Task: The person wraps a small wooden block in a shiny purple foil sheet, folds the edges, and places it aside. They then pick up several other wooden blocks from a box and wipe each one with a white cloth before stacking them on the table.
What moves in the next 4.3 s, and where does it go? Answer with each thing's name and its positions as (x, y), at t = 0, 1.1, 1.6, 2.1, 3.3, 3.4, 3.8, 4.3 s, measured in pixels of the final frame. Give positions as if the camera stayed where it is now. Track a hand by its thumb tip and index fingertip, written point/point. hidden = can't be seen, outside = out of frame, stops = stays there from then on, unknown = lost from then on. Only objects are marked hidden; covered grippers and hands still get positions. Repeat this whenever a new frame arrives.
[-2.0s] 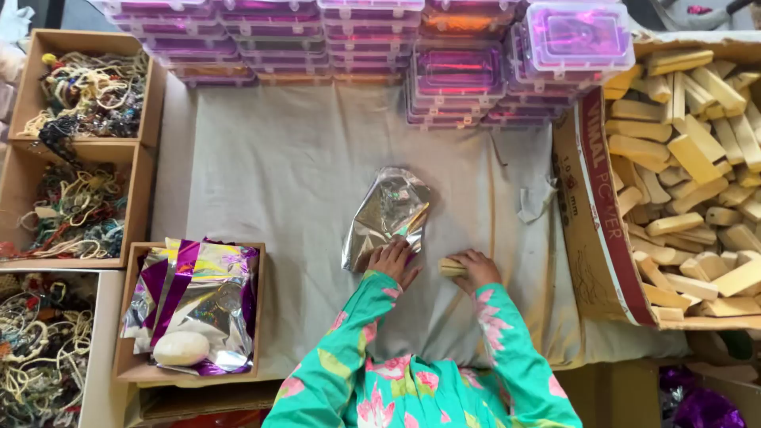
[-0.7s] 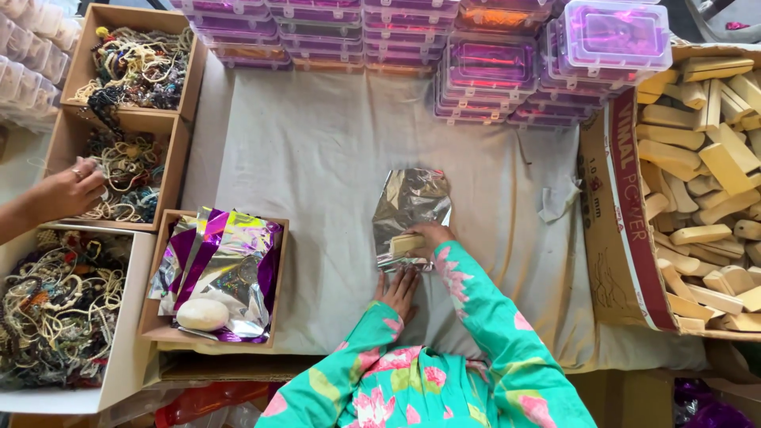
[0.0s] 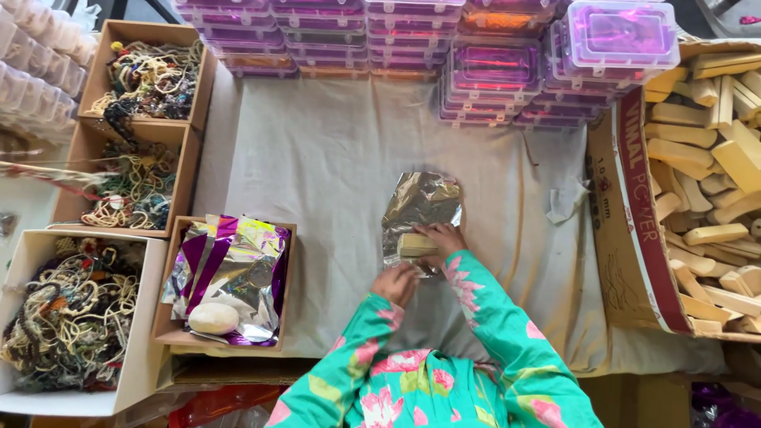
left hand: (416, 281)/(414, 271) (414, 258)/(416, 230) (398, 214)/(378, 196) (377, 178)/(364, 165) (416, 259)/(414, 232) (415, 259)/(413, 230) (417, 259)/(410, 225) (424, 271)/(420, 238)
right hand: (419, 262)/(413, 227) (443, 259)/(443, 230) (437, 258)/(439, 230) stops

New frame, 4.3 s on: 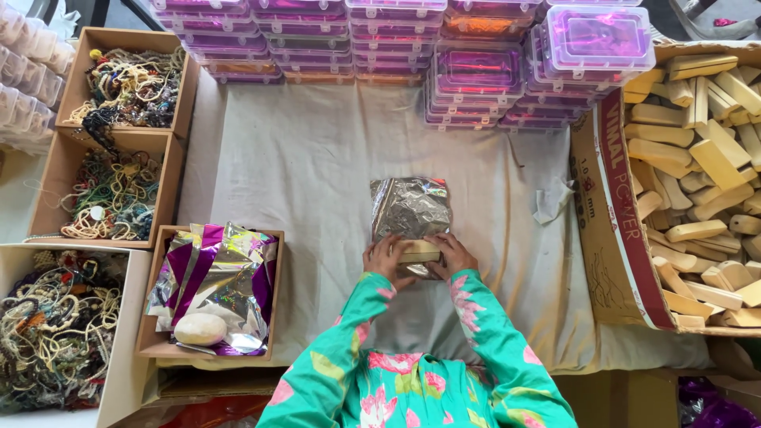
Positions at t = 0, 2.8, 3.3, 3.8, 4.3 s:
pale wooden block stack: (419, 252) (405, 237) hidden hidden hidden
left hand: (416, 278)/(411, 245) outside (406, 254)/(408, 239) (407, 251)/(409, 242) (405, 238)/(408, 229)
right hand: (428, 267)/(426, 237) (419, 252)/(420, 236) (416, 252)/(416, 235) (415, 250)/(409, 236) (419, 251)/(408, 225)

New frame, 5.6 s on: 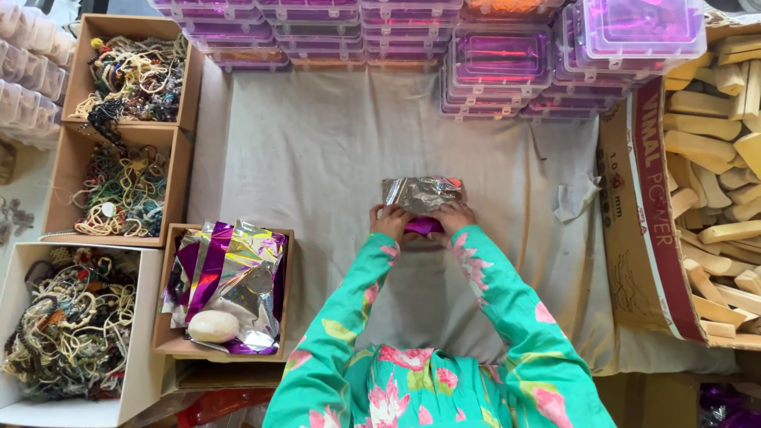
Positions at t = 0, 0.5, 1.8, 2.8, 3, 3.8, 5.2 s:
purple and silver foil sheet: (423, 207) (423, 216) (418, 221) (417, 225) (418, 226) (425, 230) (437, 253)
left hand: (417, 238)/(414, 217) (423, 239)/(415, 217) (415, 242)/(405, 221) (409, 228)/(403, 203) (409, 227)/(408, 206) (409, 236)/(411, 218) (414, 274)/(414, 251)
right hand: (430, 239)/(425, 213) (430, 249)/(427, 218) (425, 243)/(429, 218) (420, 223)/(423, 201) (422, 225)/(422, 204) (421, 224)/(424, 215) (453, 221)/(450, 206)

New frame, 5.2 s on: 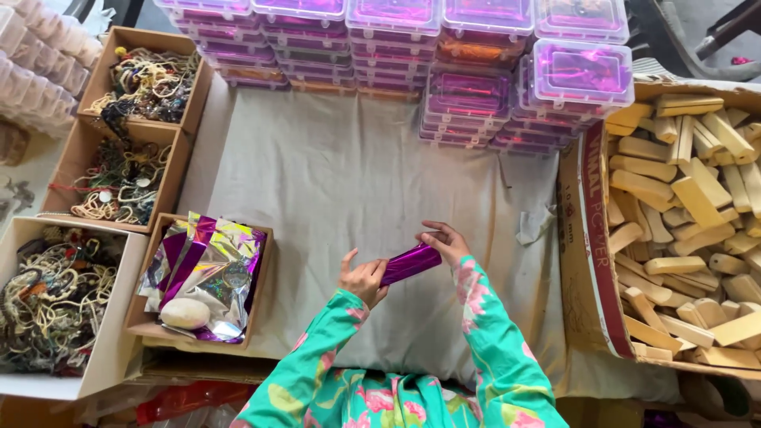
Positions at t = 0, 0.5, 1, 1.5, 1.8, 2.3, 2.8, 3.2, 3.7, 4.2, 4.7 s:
purple and silver foil sheet: (407, 264) (397, 258) (369, 208) (360, 202) (354, 199) (349, 197) (342, 204) stops
small white cloth: (535, 225) (535, 225) (535, 225) (535, 225) (535, 225) (535, 225) (535, 225) (537, 223) (397, 268) (402, 262) (411, 253)
left hand: (384, 283)/(386, 261) (376, 278)/(375, 253) (360, 232)/(353, 214) (352, 226)/(344, 209) (347, 219)/(337, 206) (343, 213)/(328, 200) (347, 254)/(326, 235) (351, 298)/(332, 283) (379, 269)/(376, 261) (398, 258)/(395, 248) (394, 247)/(393, 238)
right hand: (426, 237)/(425, 224) (440, 233)/(436, 220) (441, 250)/(435, 241) (439, 251)/(434, 243) (440, 250)/(435, 243) (440, 251)/(435, 242) (440, 251)/(432, 243) (521, 237)/(536, 223) (421, 266)/(416, 262) (410, 262)/(411, 253) (426, 253)/(425, 251)

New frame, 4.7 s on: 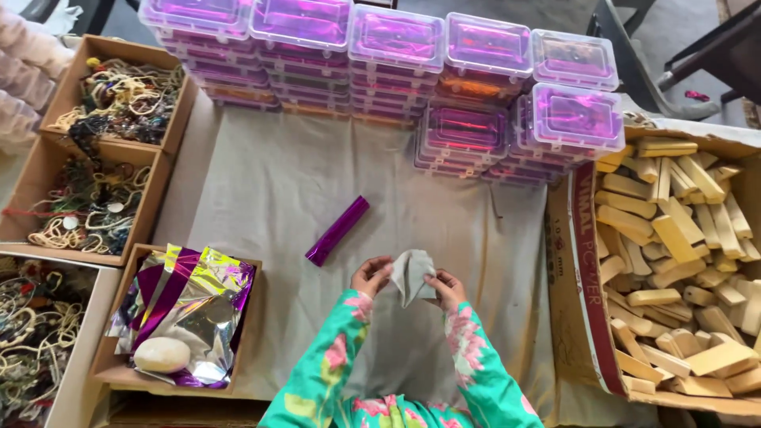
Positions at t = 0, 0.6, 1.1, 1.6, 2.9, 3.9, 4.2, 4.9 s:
small white cloth: (413, 276) (405, 271) (401, 285) (400, 285) (399, 283) (402, 284) (405, 281) (337, 320)
pale wooden block stack: hidden hidden hidden hidden hidden hidden (648, 265) (382, 259)
single pale wooden block: hidden hidden hidden hidden hidden hidden (676, 269) (502, 253)
left hand: (394, 269)/(392, 259) (418, 288)/(410, 275) (392, 279)/(376, 289) (393, 277)/(386, 281) (391, 277)/(388, 275) (393, 279)/(389, 276) (394, 277)/(391, 273) (329, 326)/(330, 321)
right hand: (426, 275)/(424, 273) (422, 277)/(421, 268) (545, 275)/(550, 269) (608, 291)/(641, 281) (594, 266)/(594, 252) (604, 269)/(598, 268) (630, 273)/(676, 265) (392, 277)/(379, 247)

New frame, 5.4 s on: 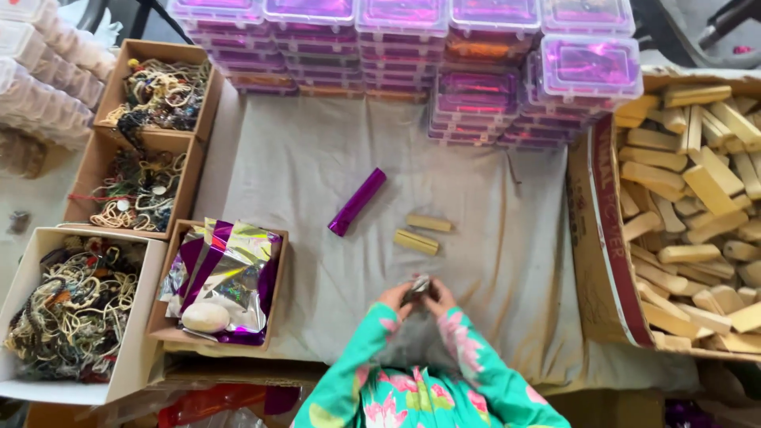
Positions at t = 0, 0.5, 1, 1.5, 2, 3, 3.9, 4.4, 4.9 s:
small white cloth: (420, 287) (501, 299) (448, 253) (435, 241) (433, 239) (415, 259) (421, 247) (432, 246) (445, 244)
left hand: (418, 306)/(417, 284) (407, 245)/(412, 230) (408, 263)/(400, 249) (408, 267)/(403, 252) stops
right hand: (418, 296)/(420, 275) (509, 292)/(514, 286) (439, 274)/(445, 250) (433, 263)/(425, 245) (441, 262)/(429, 243) (446, 275)/(424, 258) (431, 271)/(412, 254) (440, 270)/(422, 253) (449, 268)/(435, 243)

